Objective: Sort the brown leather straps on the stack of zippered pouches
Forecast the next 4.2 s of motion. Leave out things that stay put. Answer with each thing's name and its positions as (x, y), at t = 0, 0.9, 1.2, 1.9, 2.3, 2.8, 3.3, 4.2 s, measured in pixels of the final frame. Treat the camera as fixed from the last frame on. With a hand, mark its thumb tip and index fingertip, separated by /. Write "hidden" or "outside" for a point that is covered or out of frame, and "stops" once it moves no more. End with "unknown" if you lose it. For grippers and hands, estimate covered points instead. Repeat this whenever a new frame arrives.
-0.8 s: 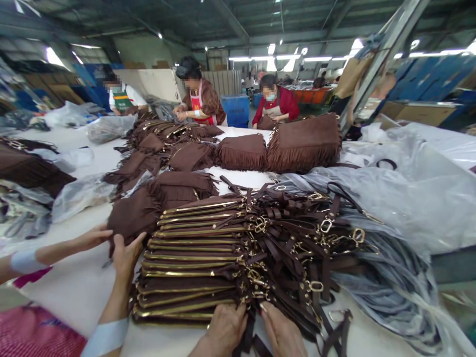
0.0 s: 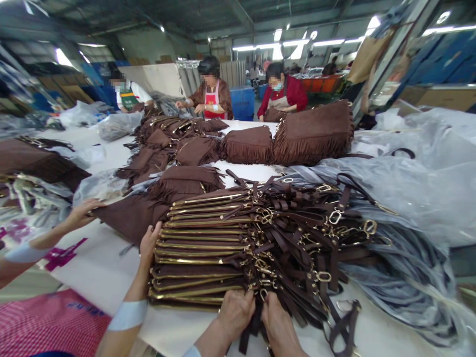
brown leather strap with gold clasp: (263, 315) (267, 336) (272, 351) (272, 352) (273, 353) (284, 325) (286, 326) (291, 325)
left hand: (249, 300)/(251, 298) (249, 299)/(250, 303) (248, 299)/(249, 303) (248, 298)/(248, 302) (249, 299)/(250, 298) (236, 325)/(247, 307) (239, 315)/(242, 303) (239, 296)/(235, 297)
right hand: (267, 304)/(262, 305) (261, 297)/(257, 296) (260, 299)/(256, 301) (260, 297)/(257, 299) (264, 306)/(262, 308) (260, 287)/(262, 284) (259, 285)/(261, 282) (259, 284)/(260, 281)

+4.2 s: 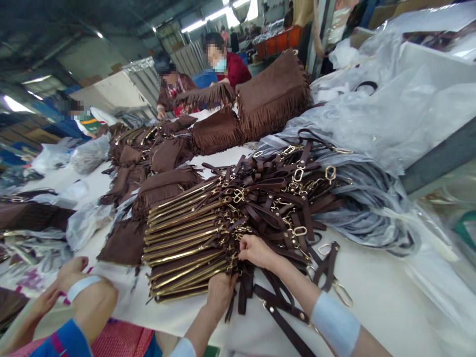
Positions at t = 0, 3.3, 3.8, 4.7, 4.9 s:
brown leather strap with gold clasp: hidden (257, 312) (254, 331) (280, 322) (278, 317)
right hand: (242, 257)/(242, 254) (255, 301)/(256, 309) (254, 295)/(245, 295) (243, 286)/(242, 287) (244, 279)/(242, 277)

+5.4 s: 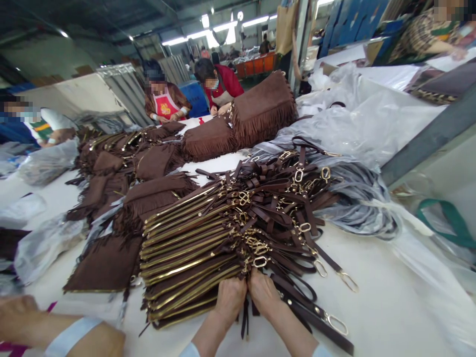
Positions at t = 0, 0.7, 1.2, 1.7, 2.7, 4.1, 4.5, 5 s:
brown leather strap with gold clasp: (297, 309) (295, 305) (288, 310) (288, 302) hidden hidden hidden hidden
brown leather strap with gold clasp: hidden hidden hidden hidden (295, 295) (269, 306) (267, 301) (282, 335)
left hand: (240, 280)/(241, 282) (239, 280)/(242, 283) (241, 313)/(238, 300) (246, 299)/(242, 287) (245, 293)/(247, 276) (245, 292)/(248, 278) stops
right hand: (257, 279)/(250, 276) (258, 284)/(251, 281) (250, 277)/(250, 280) (270, 275)/(259, 274) (289, 309)/(286, 294) (260, 299)/(264, 307) (262, 288)/(260, 295) (255, 288)/(260, 310)

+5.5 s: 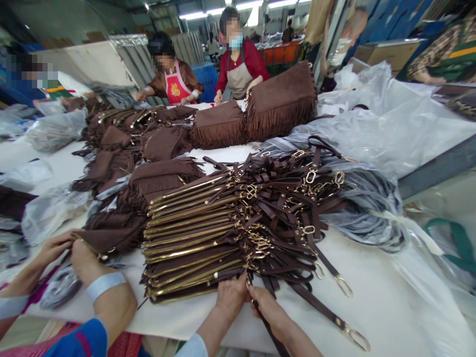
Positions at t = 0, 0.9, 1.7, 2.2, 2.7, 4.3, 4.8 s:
brown leather strap with gold clasp: (268, 325) (271, 285) (277, 284) (281, 284) (281, 279) (285, 277) hidden
left hand: (242, 283)/(245, 269) (244, 281)/(246, 270) (244, 281)/(245, 272) (243, 281)/(245, 270) (239, 281)/(244, 274) (238, 290)/(244, 277) (181, 302)/(187, 296)
right hand: (248, 280)/(247, 301) (254, 281)/(251, 283) (254, 283)/(248, 282) (255, 281)/(252, 278) (253, 275)/(250, 274) (259, 280)/(254, 281) unknown

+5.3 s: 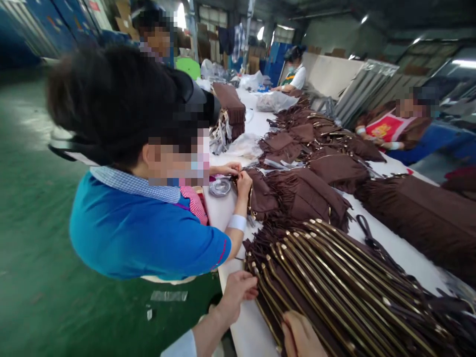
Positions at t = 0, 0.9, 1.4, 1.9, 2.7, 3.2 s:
left hand: (256, 278)/(253, 279) (261, 281)/(260, 280) (260, 281)/(259, 282) (261, 277)/(258, 277) (257, 264)/(256, 279) (271, 248)/(274, 238)
right hand: (283, 321)/(280, 311) (263, 275)/(262, 273) (261, 271)/(258, 276) (265, 273)/(263, 273) (281, 287)/(279, 277) (295, 275)/(300, 263)

